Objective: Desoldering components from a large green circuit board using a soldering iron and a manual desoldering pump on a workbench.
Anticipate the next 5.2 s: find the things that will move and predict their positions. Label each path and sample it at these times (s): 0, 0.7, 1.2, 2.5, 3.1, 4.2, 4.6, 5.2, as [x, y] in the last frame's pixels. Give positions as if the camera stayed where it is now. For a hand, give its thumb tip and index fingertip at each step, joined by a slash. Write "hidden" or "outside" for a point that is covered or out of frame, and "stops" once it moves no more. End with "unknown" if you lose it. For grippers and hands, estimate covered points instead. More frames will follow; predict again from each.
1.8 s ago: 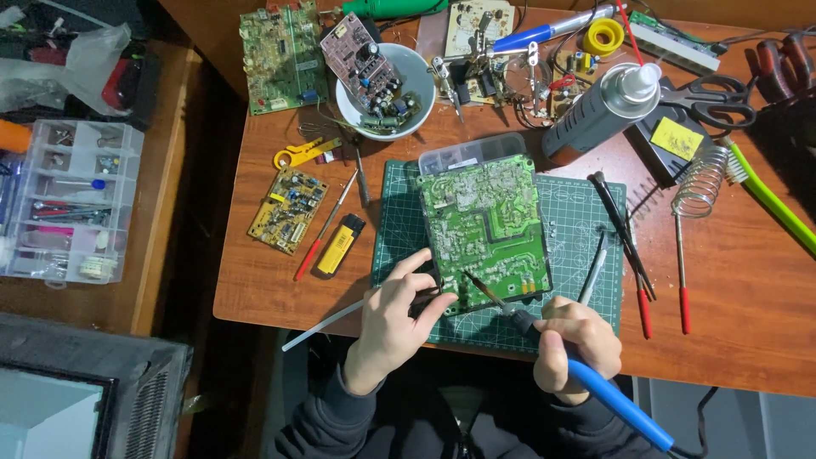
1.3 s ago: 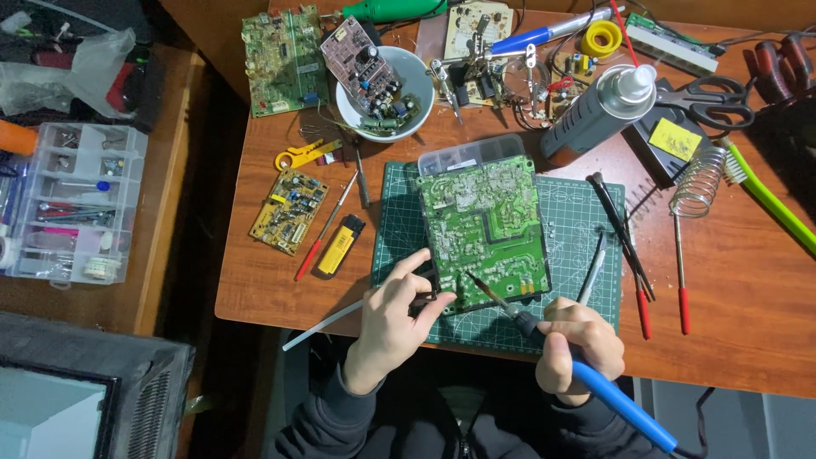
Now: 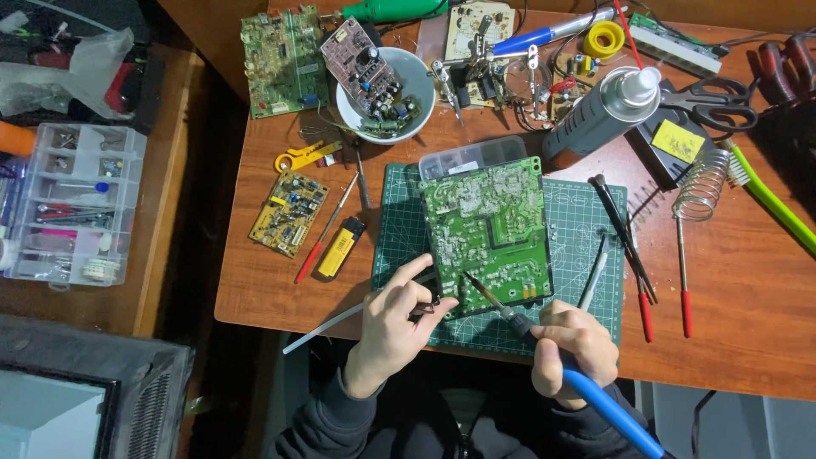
small black component with wire leads: [423, 307] [422, 309] [423, 310] [422, 310] [422, 312] [416, 322] stops
left hand: [451, 304]/[419, 307] [452, 305]/[417, 309] [450, 304]/[417, 310] [452, 305]/[418, 311] [452, 307]/[418, 313] [447, 306]/[411, 321] stops
right hand: [545, 334]/[540, 341] [549, 336]/[543, 346] [552, 341]/[548, 347] [557, 340]/[551, 349] [547, 342]/[545, 348] [536, 341]/[535, 352] [529, 344]/[533, 358] [536, 343]/[534, 355]

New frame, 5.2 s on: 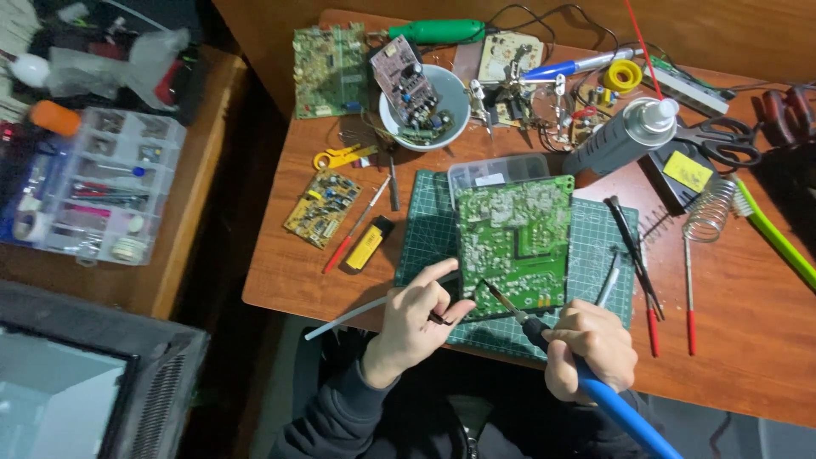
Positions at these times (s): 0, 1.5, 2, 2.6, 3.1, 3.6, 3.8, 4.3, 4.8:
right hand: [558, 335]/[554, 349] [580, 333]/[566, 341] [566, 340]/[558, 346] [557, 337]/[553, 351] [564, 341]/[558, 347] [562, 341]/[555, 347] [554, 338]/[545, 343] stops

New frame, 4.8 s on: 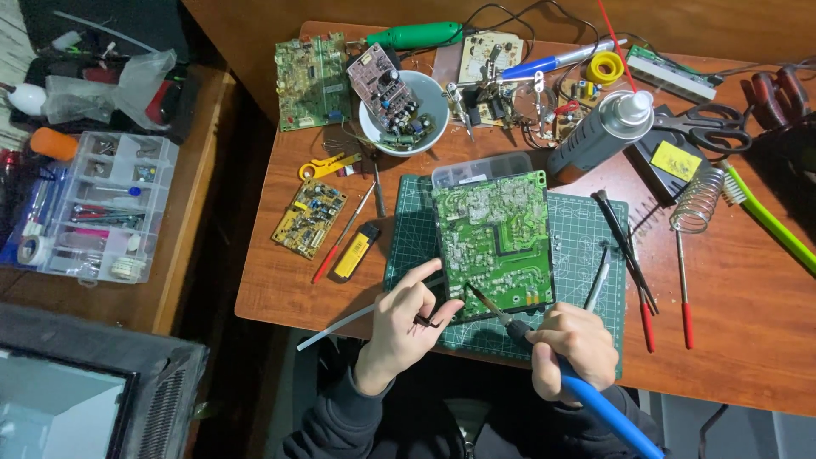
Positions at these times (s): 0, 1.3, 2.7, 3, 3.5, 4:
right hand: [538, 339]/[532, 344] [550, 346]/[539, 345] [543, 333]/[535, 340] [540, 330]/[532, 340] [547, 332]/[537, 342] [556, 335]/[543, 345]

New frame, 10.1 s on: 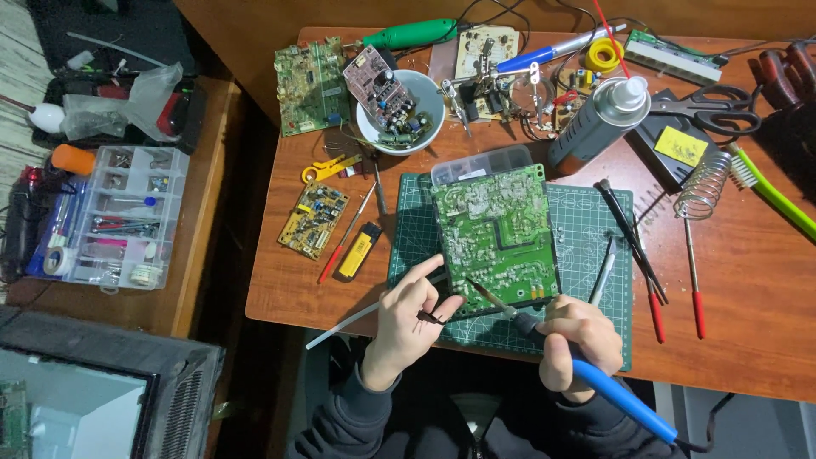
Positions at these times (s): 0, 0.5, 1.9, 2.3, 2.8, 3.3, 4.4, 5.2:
right hand: [552, 332]/[544, 335] [541, 333]/[535, 331] [554, 328]/[543, 326] [559, 328]/[549, 326] [572, 333]/[559, 333] [576, 328]/[562, 332] [569, 324]/[556, 332] [562, 326]/[552, 334]

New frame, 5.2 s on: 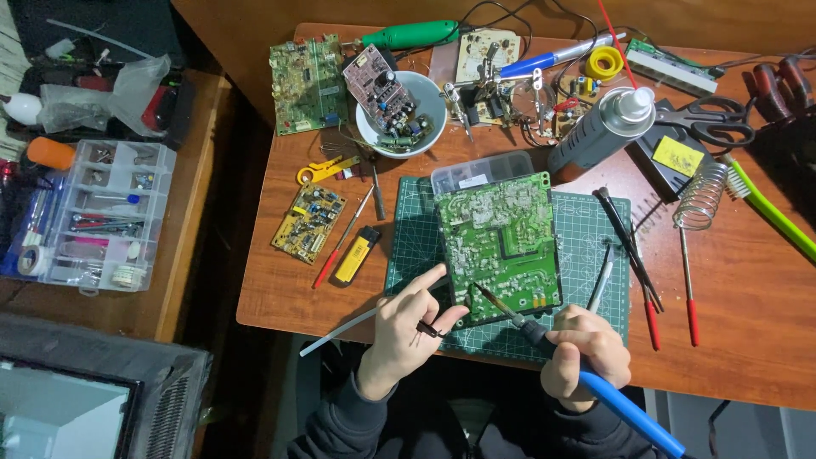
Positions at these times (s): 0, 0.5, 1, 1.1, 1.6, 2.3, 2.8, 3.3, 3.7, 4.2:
blue-handled soldering iron: [583, 375] [582, 375] [583, 374] [583, 373] [579, 382] [576, 380] [579, 381] [578, 375] [576, 375] [609, 372]
right hand: [565, 336]/[554, 345] [565, 338]/[555, 342] [568, 336]/[556, 342] [567, 336]/[556, 342] [557, 359]/[545, 350] [543, 340]/[543, 354] [546, 341]/[543, 354] [543, 330]/[544, 351] [541, 330]/[543, 348] [583, 331]/[572, 338]

